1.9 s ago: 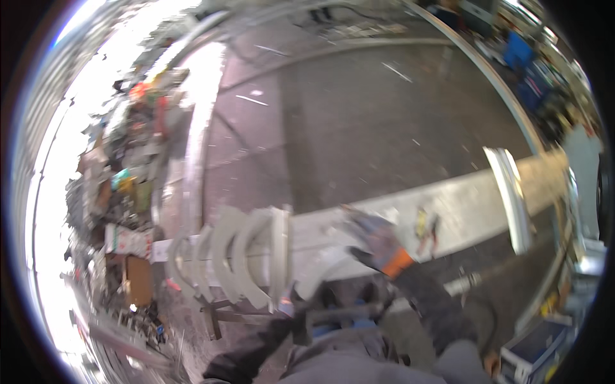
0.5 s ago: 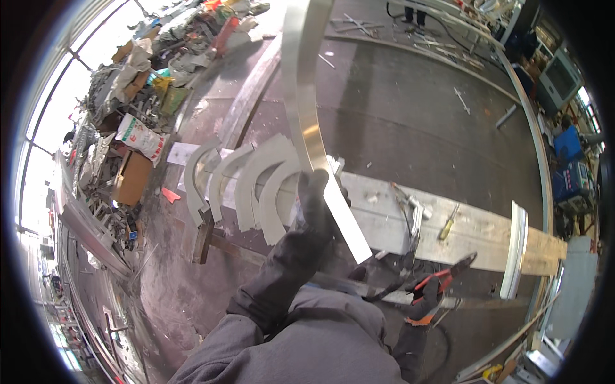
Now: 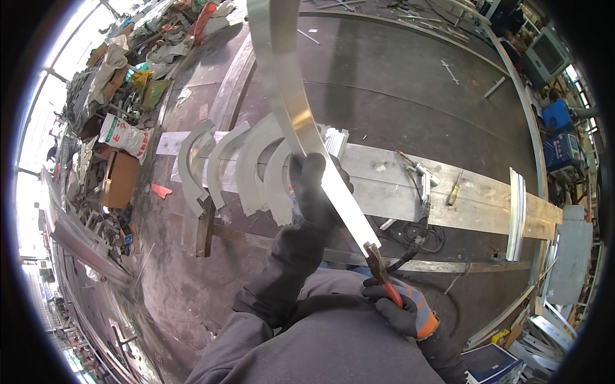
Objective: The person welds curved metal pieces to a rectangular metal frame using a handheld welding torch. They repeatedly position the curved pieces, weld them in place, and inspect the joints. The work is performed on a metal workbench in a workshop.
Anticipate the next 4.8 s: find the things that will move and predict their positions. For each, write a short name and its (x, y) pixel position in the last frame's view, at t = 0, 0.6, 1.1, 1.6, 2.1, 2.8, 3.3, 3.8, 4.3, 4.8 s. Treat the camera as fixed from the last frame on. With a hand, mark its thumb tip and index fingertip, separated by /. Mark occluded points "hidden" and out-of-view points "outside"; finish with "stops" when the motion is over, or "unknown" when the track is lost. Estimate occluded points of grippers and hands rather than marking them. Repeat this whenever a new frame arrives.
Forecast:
curved rectangular steel tube: (302, 120) (300, 142) (281, 127) (281, 115) (275, 110) (291, 97) (294, 92) (288, 93) (293, 99) (297, 89)
red-handled pliers: (383, 276) (381, 276) (381, 278) (383, 270) (388, 276) (394, 282) (395, 281) (392, 286) (393, 285) (408, 266)
left hand: (319, 155)/(321, 154) (310, 163)/(314, 150) (298, 161)/(312, 137) (295, 155)/(316, 137) (291, 146)/(307, 129) (284, 147)/(330, 154) (291, 143)/(333, 154) (296, 146)/(326, 128) (307, 145)/(325, 149) (321, 139)/(327, 141)
right hand: (379, 303)/(371, 293) (381, 292)/(382, 288) (381, 308)/(375, 296) (381, 300)/(372, 296) (381, 310)/(377, 287) (394, 309)/(379, 299) (395, 309)/(380, 300) (389, 307)/(380, 298) (393, 308)/(379, 299) (406, 290)/(392, 287)

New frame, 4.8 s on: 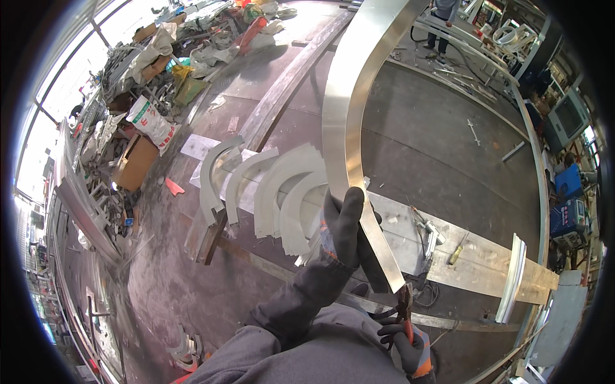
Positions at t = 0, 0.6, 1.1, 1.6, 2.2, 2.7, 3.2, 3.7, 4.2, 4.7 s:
curved rectangular steel tube: (343, 139) (370, 154) (387, 256) (376, 258) (382, 269) (382, 270) (374, 275) stops
red-handled pliers: (406, 313) (455, 236) (393, 234) (425, 264) (446, 254) (436, 245) stops
silver handheld welding torch: (430, 235) (430, 235) (430, 235) (430, 235) (430, 235) (430, 241) (433, 239) (410, 241) (407, 237) (406, 237)
left hand: (355, 190)/(358, 192) (373, 225)/(363, 213) (349, 256)/(354, 257) (359, 275)/(362, 282) (379, 286)/(385, 294) (381, 291)/(387, 301) (380, 297)/(382, 306) stops
right hand: (398, 335)/(385, 331) (425, 248)/(431, 222) (374, 253)/(376, 240) (415, 270)/(415, 265) (420, 267)/(432, 262) (416, 265)/(419, 263) (436, 265)/(418, 273) (415, 266)/(397, 282) (412, 261)/(394, 279) (410, 263)/(393, 280)

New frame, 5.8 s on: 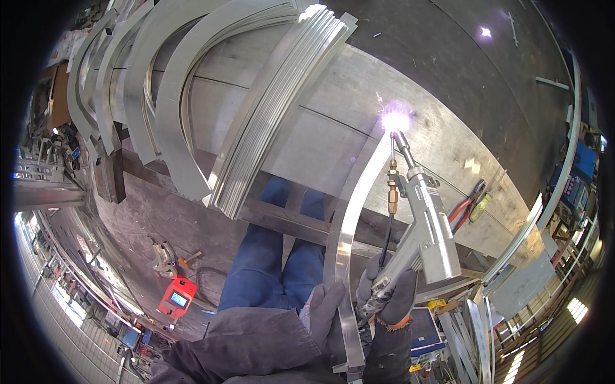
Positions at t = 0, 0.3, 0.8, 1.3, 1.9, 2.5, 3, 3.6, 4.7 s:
curved rectangular steel tube: (343, 235) (344, 235) (350, 228) (350, 226) (350, 226) (352, 224) (365, 175) stops
silver handheld welding torch: (428, 217) (425, 221) (436, 239) (426, 234) (424, 231) (418, 239) (441, 242) (423, 229) (418, 232)
left hand: (340, 285)/(339, 298) (342, 285)/(342, 297) (340, 278)/(346, 284) (344, 269)/(361, 283) (343, 268)/(351, 280) (344, 270)/(351, 280) (347, 226)/(350, 238) (342, 227)/(347, 238) (342, 229)/(342, 239)
right hand: (415, 274)/(373, 274) (409, 275)/(370, 272) (422, 292)/(376, 287) (414, 283)/(371, 284) (410, 281)/(372, 281) (404, 286)/(372, 287) (427, 299)/(380, 290) (411, 286)/(367, 280) (395, 285)/(364, 286)

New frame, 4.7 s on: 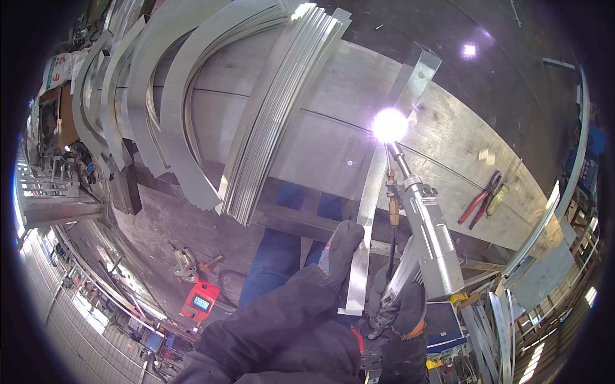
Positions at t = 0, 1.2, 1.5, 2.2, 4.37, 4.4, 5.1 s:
curved rectangular steel tube: (375, 175) (382, 148) (382, 151) (382, 155) (392, 128) stops
silver handheld welding torch: (430, 232) (438, 237) (432, 237) (425, 238) (424, 250) stops
left hand: (355, 230)/(356, 240) (365, 217)/(362, 227) (365, 216)/(363, 228) (367, 221)/(364, 228) (367, 210)/(362, 216) (367, 210)/(362, 215) (363, 218)/(367, 214)
right hand: (409, 287)/(379, 287) (430, 291)/(381, 293) (421, 291)/(378, 294) (412, 290)/(372, 294) (417, 301)/(373, 301) stops

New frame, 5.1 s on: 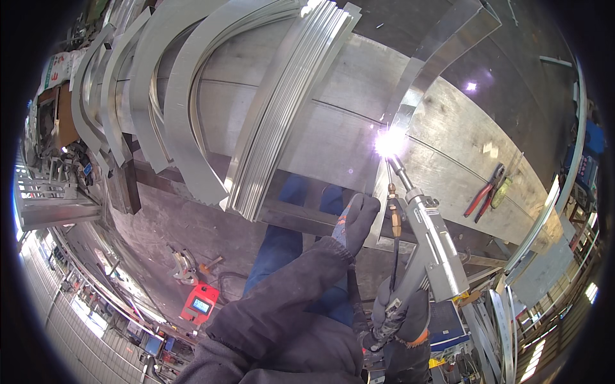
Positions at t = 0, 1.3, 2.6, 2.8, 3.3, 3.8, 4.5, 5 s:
curved rectangular steel tube: (401, 117) (415, 147) (488, 289) outside hidden (186, 242) (406, 186) (370, 177)
silver handheld welding torch: (433, 242) (479, 154) stops
yellow-handled screwdriver: (502, 189) (502, 189) (406, 343) (400, 359) outside (391, 232) (345, 227) (353, 218)
left hand: (372, 212)/(376, 207) (366, 356)/(382, 326) (355, 374)/(377, 318) outside/(359, 318) unknown
right hand: (427, 292)/(386, 296) (459, 199)/(465, 197) outside/(353, 363) outside outside (357, 256)/(368, 249) (348, 244)/(358, 224) (360, 244)/(353, 215)

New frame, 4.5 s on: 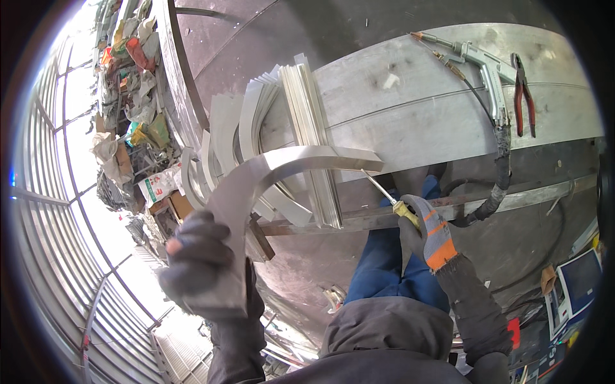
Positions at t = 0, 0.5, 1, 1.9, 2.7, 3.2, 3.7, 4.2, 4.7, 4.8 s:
curved rectangular steel tube: (264, 168) (275, 170) (271, 175) (265, 172) (240, 184) (259, 195) (254, 196) (251, 182) (249, 201) (248, 203)
yellow-handled screwdriver: (397, 204) (393, 192) (404, 193) (385, 195) (395, 206) (369, 189) (361, 180) (351, 184) (362, 187) (363, 189)
left hand: (238, 255)/(207, 256) (269, 302)/(253, 300) (199, 260)/(202, 269) (216, 254)/(215, 244) (203, 199)/(196, 195) (288, 314)/(278, 297) (285, 314)/(275, 290) (202, 207)/(205, 191) (264, 291)/(258, 275) (275, 300)/(267, 284)
right hand: (404, 218)/(406, 198) (408, 213)/(390, 192) (419, 204)/(399, 178) (401, 229)/(386, 194) (389, 220)/(388, 206) (396, 211)/(375, 178) (383, 190)/(360, 173) (368, 223)/(359, 188) (390, 210)/(371, 180) (389, 208)/(367, 177)

